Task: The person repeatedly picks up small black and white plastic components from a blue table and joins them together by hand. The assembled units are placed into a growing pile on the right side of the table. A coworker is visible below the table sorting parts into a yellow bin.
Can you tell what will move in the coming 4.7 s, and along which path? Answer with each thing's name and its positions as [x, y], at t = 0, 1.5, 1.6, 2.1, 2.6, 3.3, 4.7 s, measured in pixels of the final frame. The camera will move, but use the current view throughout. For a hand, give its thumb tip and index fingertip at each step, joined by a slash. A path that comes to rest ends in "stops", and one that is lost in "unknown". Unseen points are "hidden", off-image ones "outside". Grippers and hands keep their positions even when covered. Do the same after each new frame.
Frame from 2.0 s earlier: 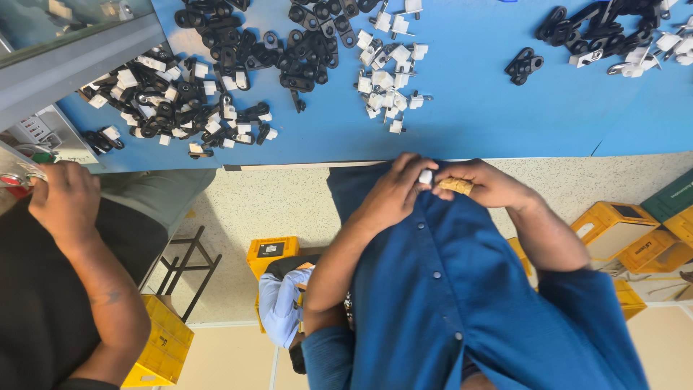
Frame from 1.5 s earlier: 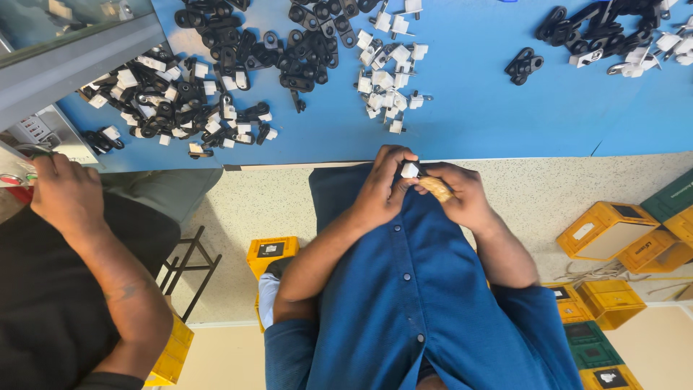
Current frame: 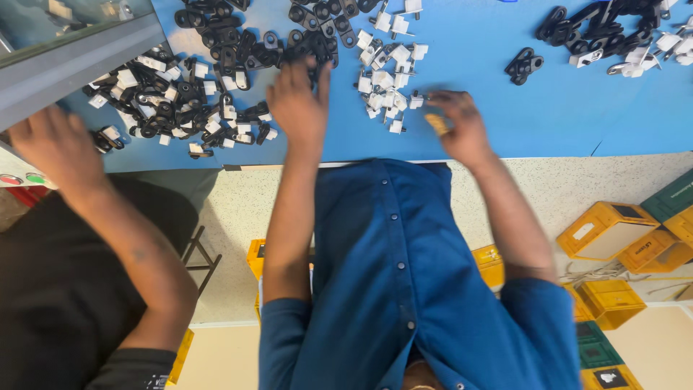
white metal bracket: [416, 101] [422, 175] [415, 176] [420, 159] [449, 194] [427, 176] hidden
black plastic link: [312, 67] [417, 166] [411, 167] [425, 151] [456, 190] [439, 175] hidden
left hand: [327, 67]/[310, 64] [416, 165]/[416, 155] [410, 163]/[413, 156] [403, 162]/[416, 143] [446, 212]/[461, 181] [434, 184]/[431, 163] [417, 167]/[408, 146]
right hand: [431, 120]/[431, 104] [438, 185]/[427, 168] [427, 187]/[419, 171] [424, 160]/[428, 158] [458, 205]/[457, 200] [443, 185]/[444, 171] [509, 62]/[492, 55]

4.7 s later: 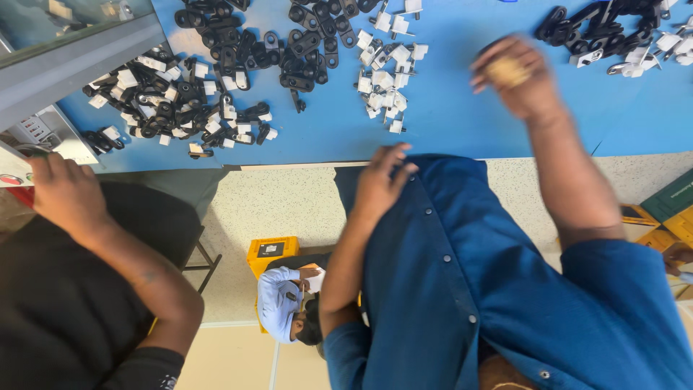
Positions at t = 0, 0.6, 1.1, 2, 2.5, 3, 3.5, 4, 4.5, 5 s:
white metal bracket: [418, 51] [430, 85] [442, 124] [352, 189] [376, 163] [405, 186] [396, 175] [410, 160] [417, 160] [397, 177]
black plastic link: [306, 43] [299, 47] [399, 181] [347, 183] [374, 158] [415, 184] [407, 175] [421, 155] [423, 153] [403, 170]
left hand: [415, 167]/[406, 146] [307, 58]/[295, 50] [396, 181]/[393, 171] [343, 179]/[345, 174] [383, 170]/[375, 149] [415, 200]/[416, 176] [412, 183]/[404, 165] [422, 162]/[413, 149] [416, 160]/[415, 160] [411, 195]/[389, 171]
right hand: [505, 61]/[488, 55] [432, 97]/[430, 81] [453, 140]/[444, 117] [367, 199]/[354, 185] [399, 177]/[383, 159] [430, 191]/[419, 191] [414, 190]/[412, 175] [430, 168]/[426, 158] [437, 165]/[429, 160] [430, 189]/[413, 178]

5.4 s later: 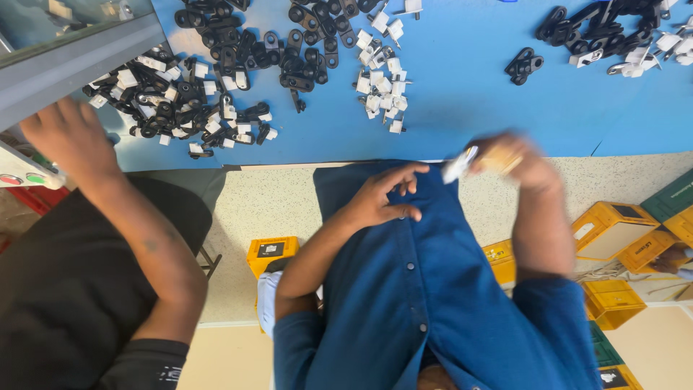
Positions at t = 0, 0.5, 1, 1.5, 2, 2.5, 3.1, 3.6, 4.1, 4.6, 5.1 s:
black plastic link: [330, 52] [330, 52] [333, 49] [366, 129] [392, 180] [375, 185] [396, 187] [433, 157] [447, 143] [473, 151] hidden
white metal bracket: [398, 88] [398, 88] [398, 88] [398, 88] [398, 88] [442, 102] [454, 129] [440, 169] [445, 153] [473, 156] [495, 171]
left hand: [421, 221]/[425, 170] [399, 157]/[390, 139] [344, 55]/[328, 41] [364, 135]/[370, 117] [388, 182]/[384, 171] [370, 188]/[366, 177] [390, 185]/[387, 173] [430, 159]/[426, 152] [440, 144]/[442, 135] [468, 161]/[478, 139] [496, 180]/[506, 160]
right hand: [502, 170]/[480, 163] [417, 76]/[425, 46] [434, 18]/outside [442, 30]/[439, 10] [490, 91]/[476, 80] [437, 115]/[435, 87] [454, 134]/[458, 122] [460, 178]/[445, 162] [448, 159]/[449, 147] [474, 164]/[481, 154] [506, 188]/[495, 181]

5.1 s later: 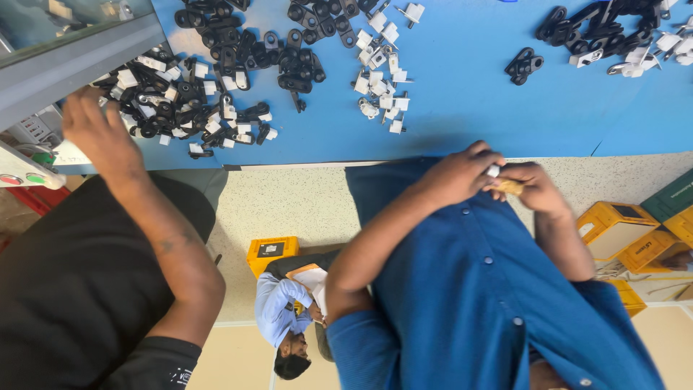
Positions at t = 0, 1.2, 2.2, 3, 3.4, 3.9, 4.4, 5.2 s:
white metal bracket: [493, 171] [447, 179] hidden hidden hidden hidden hidden hidden
white metal bracket: [414, 12] [414, 12] [481, 106] [495, 127] [484, 142] [482, 181] [478, 162] [477, 177]
black plastic link: [324, 18] [324, 18] hidden [397, 192] [385, 189] [480, 169] [480, 153] [484, 174]
left hand: [494, 181]/[503, 160] [458, 190]/[451, 164] [323, 25]/outside [409, 200]/[407, 188] [384, 184]/[383, 174] [478, 170]/[477, 160] [470, 159]/[477, 144] [474, 188]/[488, 167]
right hand: [503, 188]/[493, 181] [464, 189]/[454, 177] [475, 125]/[473, 112] [488, 129]/[496, 123] [476, 147]/[483, 135] [491, 186]/[487, 175] [477, 161]/[488, 159] [483, 192]/[480, 185]

